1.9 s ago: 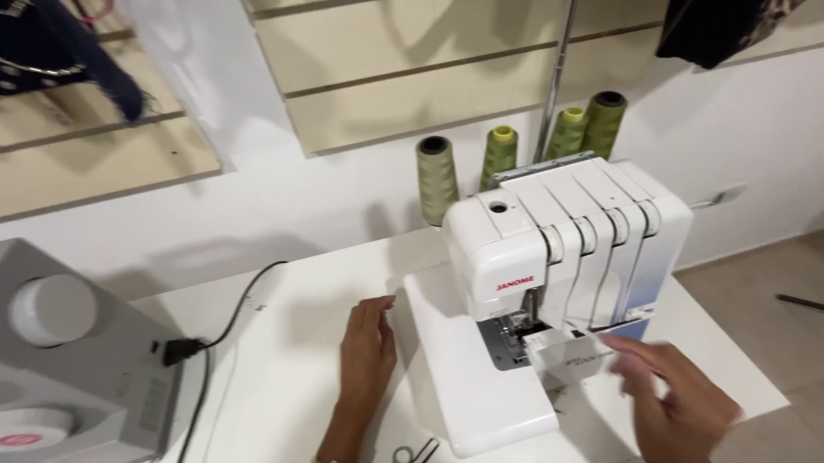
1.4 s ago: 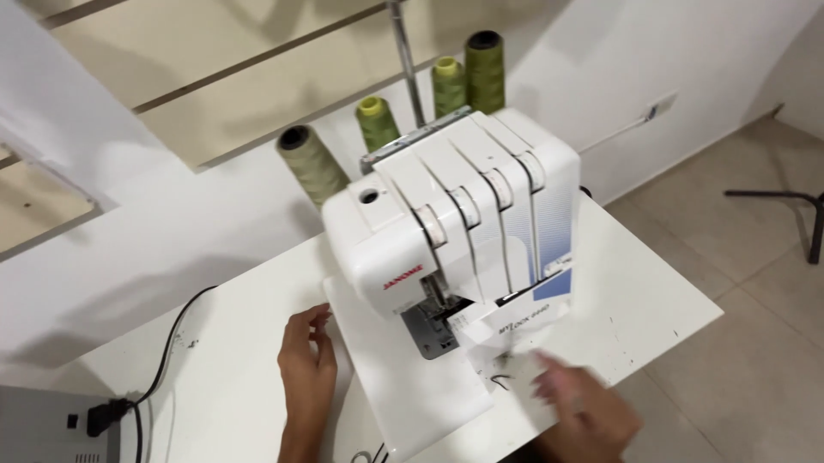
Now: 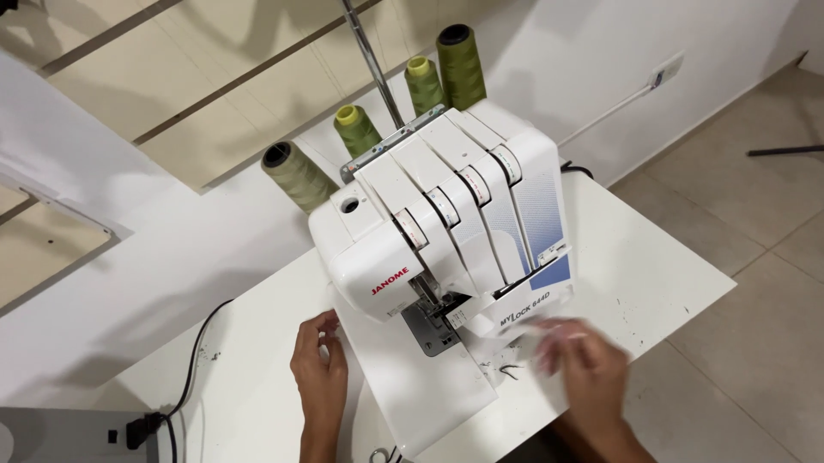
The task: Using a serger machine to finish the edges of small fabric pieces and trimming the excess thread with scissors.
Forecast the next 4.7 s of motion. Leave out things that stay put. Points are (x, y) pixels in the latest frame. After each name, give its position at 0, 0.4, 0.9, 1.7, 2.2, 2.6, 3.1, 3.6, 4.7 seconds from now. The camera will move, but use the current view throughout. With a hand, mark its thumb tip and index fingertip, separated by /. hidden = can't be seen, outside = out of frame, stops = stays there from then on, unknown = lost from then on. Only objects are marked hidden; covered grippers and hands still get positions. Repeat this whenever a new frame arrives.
small white cleaning brush: (530, 337) (533, 323) (533, 343) (528, 371) (501, 375) (505, 379) (527, 374) (577, 319) (615, 300)
right hand: (557, 335)/(542, 355) (556, 319)/(535, 315) (544, 337)/(524, 334) (553, 403)/(537, 378) (508, 397)/(505, 378) (516, 401)/(523, 397) (539, 396)/(547, 387) (579, 322)/(585, 320) (627, 333)/(642, 335)

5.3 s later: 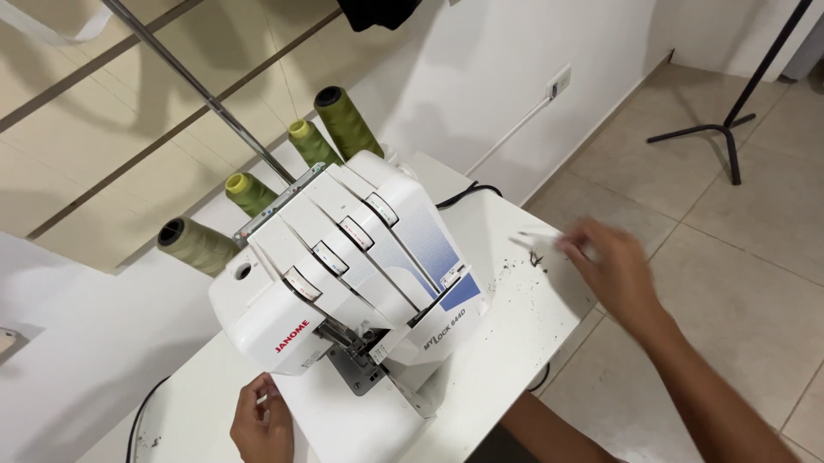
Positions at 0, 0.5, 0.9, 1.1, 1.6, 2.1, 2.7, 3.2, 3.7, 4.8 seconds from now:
small white cleaning brush: (538, 239) (495, 234) stops
left hand: (270, 389)/(269, 375) (266, 392)/(278, 386) (264, 389)/(268, 379) (265, 391)/(278, 391) (265, 400)/(273, 385) (265, 389)/(275, 391) (281, 392)/(278, 373) (257, 416)/(262, 395) (236, 441)/(235, 419) outside
right hand: (558, 247)/(562, 244) (500, 348)/(500, 319) (516, 420)/(474, 343) (500, 420)/(483, 332) (495, 377)/(480, 315) (549, 291)/(577, 227) (511, 326)/(484, 303) unknown

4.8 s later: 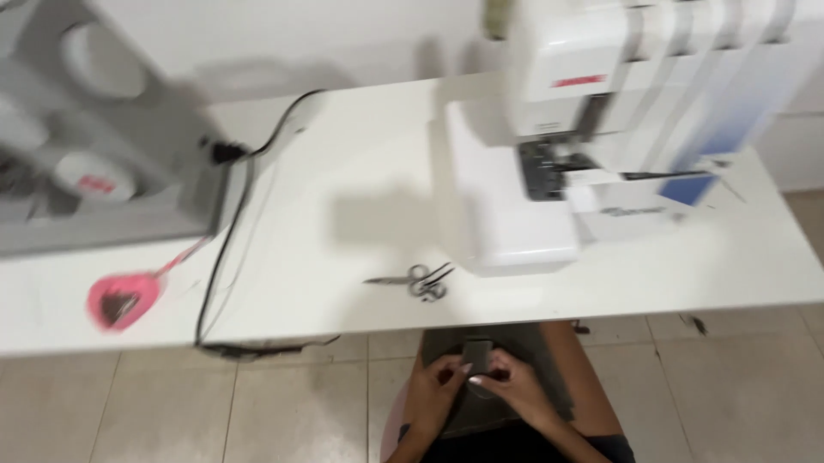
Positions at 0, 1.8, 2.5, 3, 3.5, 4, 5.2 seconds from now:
curved dark olive fabric piece: (478, 361) hidden hidden hidden hidden hidden (560, 370)

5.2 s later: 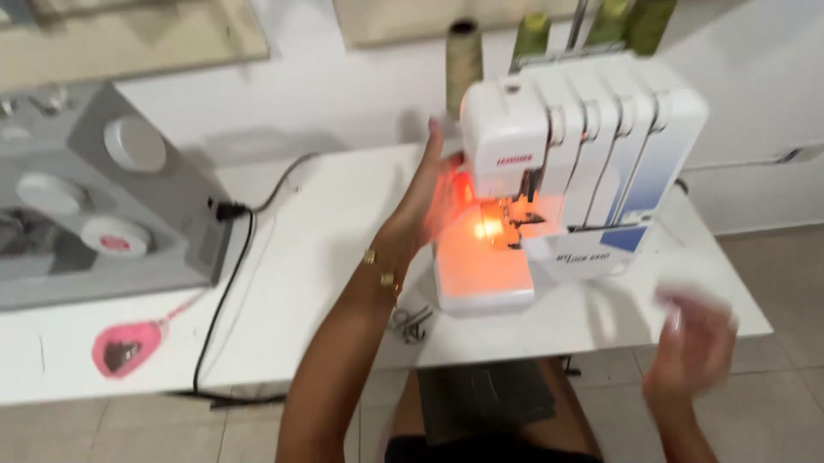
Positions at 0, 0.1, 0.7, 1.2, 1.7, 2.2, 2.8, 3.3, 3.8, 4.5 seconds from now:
small metal scissors with tweezers: (407, 324) (407, 324) (407, 324) (368, 315) (351, 311) stops
curved dark olive fabric piece: (485, 390) (485, 390) (476, 379) (556, 367) (589, 311) (634, 323) (509, 292) (467, 239) (480, 197) (487, 179)
curved dark olive fabric piece: hidden hidden hidden (558, 372) (590, 313) (593, 294) (605, 304) stops
left hand: (430, 119)/(502, 142) (431, 123)/(502, 138) (407, 204)/(406, 170) (390, 350)/(378, 306) (532, 375)/(547, 360) (576, 370)/(578, 329) (510, 302)/(501, 295) (460, 246)/(463, 233) (452, 93)/(484, 117) (450, 99)/(486, 128)
right hand: (662, 315)/(665, 299) (555, 408)/(543, 392) (472, 393)/(480, 369) (566, 352)/(574, 361) (597, 289)/(613, 303) (633, 295)/(654, 318) (519, 364)/(511, 351) (510, 300)/(498, 281) (507, 282)/(500, 256) (511, 272)/(502, 252)

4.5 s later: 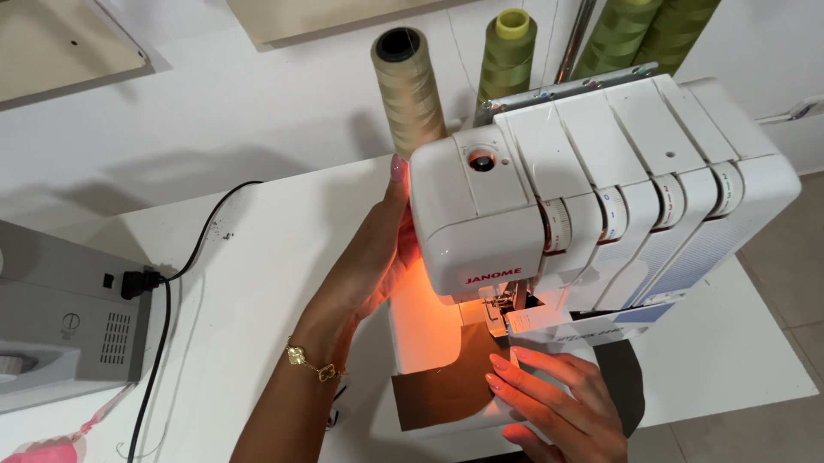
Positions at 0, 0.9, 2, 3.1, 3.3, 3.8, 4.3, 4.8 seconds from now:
curved dark olive fabric piece: (457, 383) (479, 368) (486, 377) (484, 381) (466, 379) (462, 381) (462, 384) (467, 388)
left hand: (398, 156)/(457, 181) (471, 389)/(484, 358) (471, 385)/(488, 356) (474, 380)/(490, 344) (461, 365)/(481, 340) (451, 359)/(478, 356) (454, 354)/(481, 349) (462, 352)/(487, 341)
right hand: (507, 429)/(492, 378) (504, 433)/(485, 391) (506, 428)/(490, 386) (511, 415)/(495, 377) (485, 426)/(479, 382) (482, 433)/(469, 392) (500, 425)/(484, 387) (512, 418)/(493, 383)

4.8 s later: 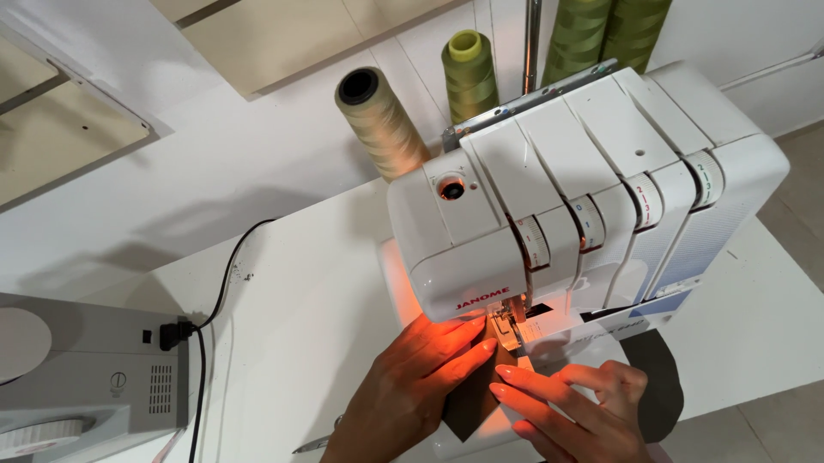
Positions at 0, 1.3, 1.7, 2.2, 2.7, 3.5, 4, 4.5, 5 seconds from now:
curved dark olive fabric piece: (474, 395) (486, 396) (495, 393) (505, 382) (508, 377) (499, 371) (503, 366) (500, 355) (498, 347)
left hand: (465, 359)/(487, 345) (484, 366)/(494, 351) (482, 376)/(496, 339) (492, 372)/(493, 331) (499, 365)/(496, 328) (478, 349)/(495, 339) (490, 362)/(490, 348) (486, 350)/(491, 322) (484, 342)/(488, 318)
right hand: (522, 421)/(501, 386) (521, 442)/(501, 389) (530, 434)/(507, 385) (544, 422)/(514, 374) (545, 415)/(517, 365) (524, 434)/(512, 388) (535, 423)/(520, 383) (542, 407)/(522, 365) (543, 397)/(523, 354)

